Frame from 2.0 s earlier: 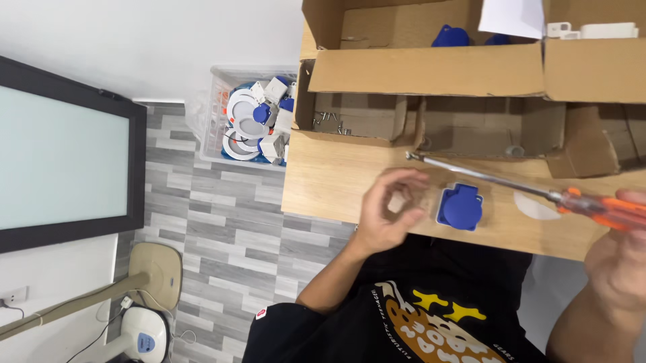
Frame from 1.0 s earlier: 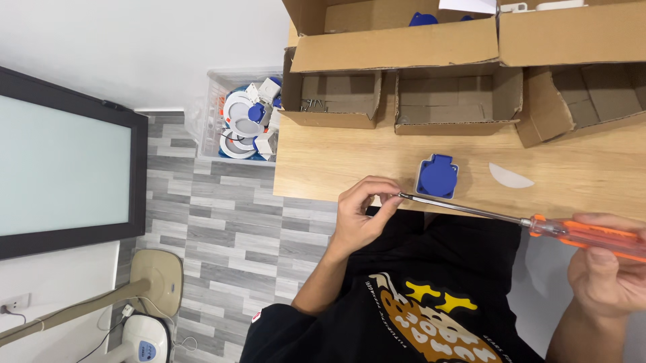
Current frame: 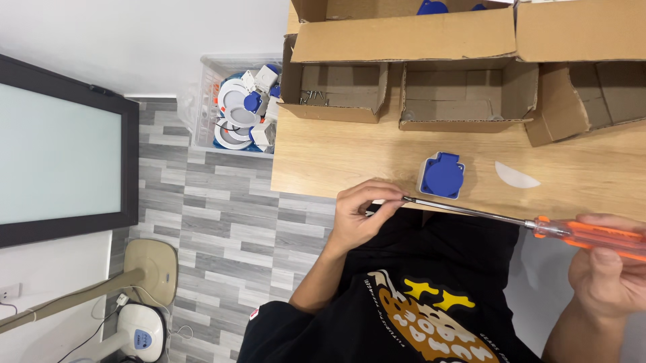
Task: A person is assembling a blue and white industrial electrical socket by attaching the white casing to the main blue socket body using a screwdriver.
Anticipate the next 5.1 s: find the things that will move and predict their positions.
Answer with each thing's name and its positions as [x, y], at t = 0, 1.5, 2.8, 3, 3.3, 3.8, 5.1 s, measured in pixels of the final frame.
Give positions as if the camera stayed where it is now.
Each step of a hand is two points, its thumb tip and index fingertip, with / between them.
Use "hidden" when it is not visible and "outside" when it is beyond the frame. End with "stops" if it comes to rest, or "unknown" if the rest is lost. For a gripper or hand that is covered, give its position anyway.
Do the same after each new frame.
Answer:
orange-handled screwdriver: [539, 227] [592, 212] [575, 195] [565, 197] [567, 194] [570, 206] [562, 215]
small metal screw: [403, 198] [468, 200] [468, 195] stops
left hand: [403, 203]/[401, 197] [438, 203]/[455, 159] [454, 211]/[458, 158] stops
right hand: [602, 244]/[603, 231] outside [534, 188]/outside [645, 242]/[630, 149] [599, 206]/[574, 167] [525, 191]/[631, 218] [613, 216]/[574, 172]

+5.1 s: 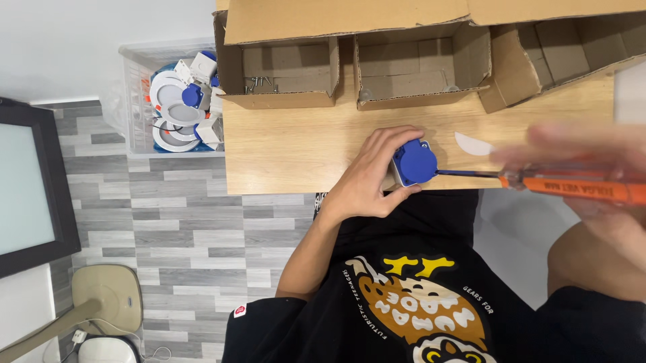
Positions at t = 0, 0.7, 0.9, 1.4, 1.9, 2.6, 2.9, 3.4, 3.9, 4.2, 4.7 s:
orange-handled screwdriver: [530, 182] [535, 180] [528, 179] [526, 180] [531, 181] [529, 177] [525, 182] [526, 181] [523, 180] [527, 174] [464, 121]
right hand: [577, 177]/[537, 137] [493, 172]/[587, 180] [522, 224]/[585, 153] [526, 220]/[524, 170] [559, 207]/[568, 158] [478, 167]/[566, 134] [550, 203]/[554, 175] [489, 188]/[552, 158] [524, 200]/[554, 151] [530, 187]/[552, 144] unknown

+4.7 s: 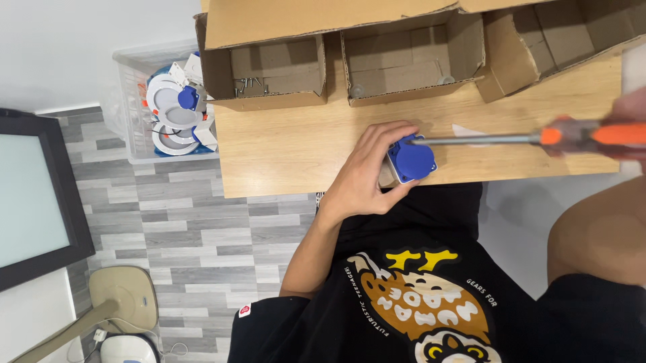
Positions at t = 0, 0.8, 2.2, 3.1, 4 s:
orange-handled screwdriver: [450, 114] [353, 40] [319, 70] [372, 72] [508, 162]
blue and white industrial socket: [412, 160] [417, 143] [392, 140] [402, 132] [410, 137]
small metal screw: hidden hidden [238, 45] [259, 50] [362, 164]
left hand: [421, 181]/[415, 130] [420, 166]/[403, 126] [406, 147]/[388, 107] [420, 171]/[388, 131] [367, 174]/[361, 157]

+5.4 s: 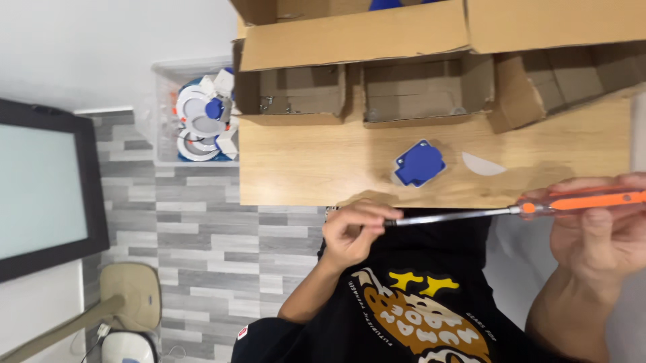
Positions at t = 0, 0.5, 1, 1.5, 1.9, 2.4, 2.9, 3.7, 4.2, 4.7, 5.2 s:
orange-handled screwdriver: [528, 208] [585, 176] [559, 145] [537, 138] [535, 135] [521, 143] [513, 150] [524, 154] [443, 118] [369, 86] [400, 86]
blue and white industrial socket: [419, 164] [423, 169] [422, 171] [422, 174] [422, 173] [422, 172] [420, 173] [420, 172] [419, 170] [425, 190] [420, 178]
small metal screw: [385, 223] [443, 184] [448, 171] [452, 175] [448, 171] [449, 174] hidden hidden hidden hidden hidden
left hand: [384, 224]/[384, 222] [433, 196]/[428, 148] [426, 190]/[431, 149] [428, 194]/[430, 152] [428, 194]/[431, 152] [430, 193]/[430, 151] [429, 193]/[428, 152] [428, 189]/[427, 148] [424, 190]/[425, 152] [436, 214]/[436, 171] [441, 222]/[431, 148]
right hand: [598, 209]/[603, 185] outside [632, 134]/[617, 92] [535, 150]/[610, 64] [474, 149]/[556, 63] [524, 164]/[547, 71] [452, 170]/[516, 89] [480, 151]/[557, 114] unknown

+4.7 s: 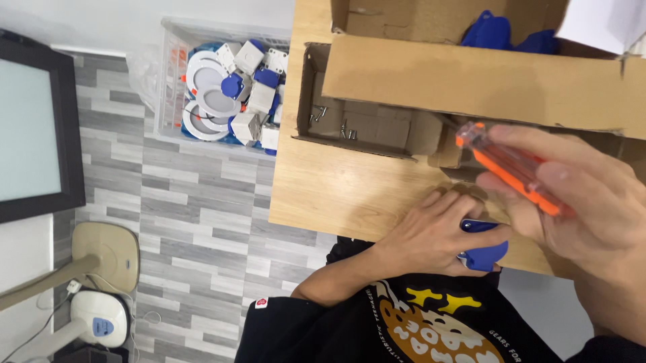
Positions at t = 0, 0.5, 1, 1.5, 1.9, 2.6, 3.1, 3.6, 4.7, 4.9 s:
orange-handled screwdriver: [479, 144] [507, 144] [603, 239] [593, 282] [603, 278] [643, 261] outside outside outside outside
small metal screw: hidden hidden [419, 171] [428, 238] [433, 242] [491, 237] [530, 303] [523, 296] [561, 351] [542, 323]
left hand: [489, 273]/[503, 231] [499, 288]/[511, 212] [420, 251]/[409, 217] [443, 261]/[442, 254] [446, 268]/[448, 264] [499, 290]/[514, 240] [490, 279]/[508, 232] [495, 288]/[504, 240] stops
right hand: [498, 189]/[535, 168] [533, 182]/[554, 133] outside outside outside outside outside [591, 271]/outside outside outside

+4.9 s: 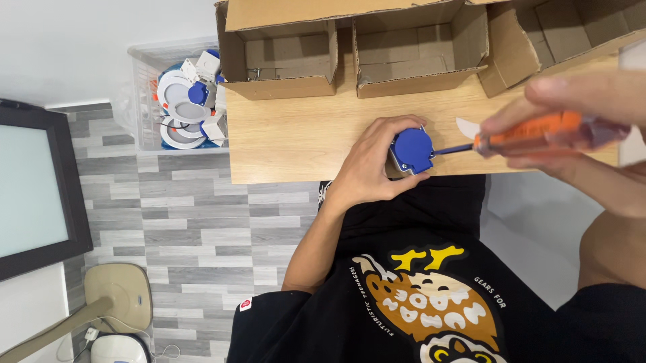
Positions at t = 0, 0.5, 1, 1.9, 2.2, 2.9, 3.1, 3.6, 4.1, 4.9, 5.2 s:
orange-handled screwdriver: [510, 139] [510, 137] [505, 133] [507, 145] [509, 139] [510, 147] [502, 144] [500, 150] [491, 141] [539, 108] [549, 101]
left hand: [429, 177]/[421, 126] [427, 177]/[420, 128] [430, 177]/[421, 128] [430, 178]/[421, 130] [429, 180]/[421, 129] [430, 179]/[422, 130] [430, 180]/[421, 129] [429, 180]/[421, 131] [429, 185]/[416, 128] [433, 168]/[413, 127] [435, 176]/[408, 125]
right hand: [518, 136]/[501, 107] [445, 162]/[547, 86] [479, 159]/[525, 81] [530, 108]/[492, 134] [476, 158]/[518, 100] [476, 128]/[480, 162] [492, 171]/[510, 98] [537, 150]/[501, 123] [536, 143]/[505, 103] unknown

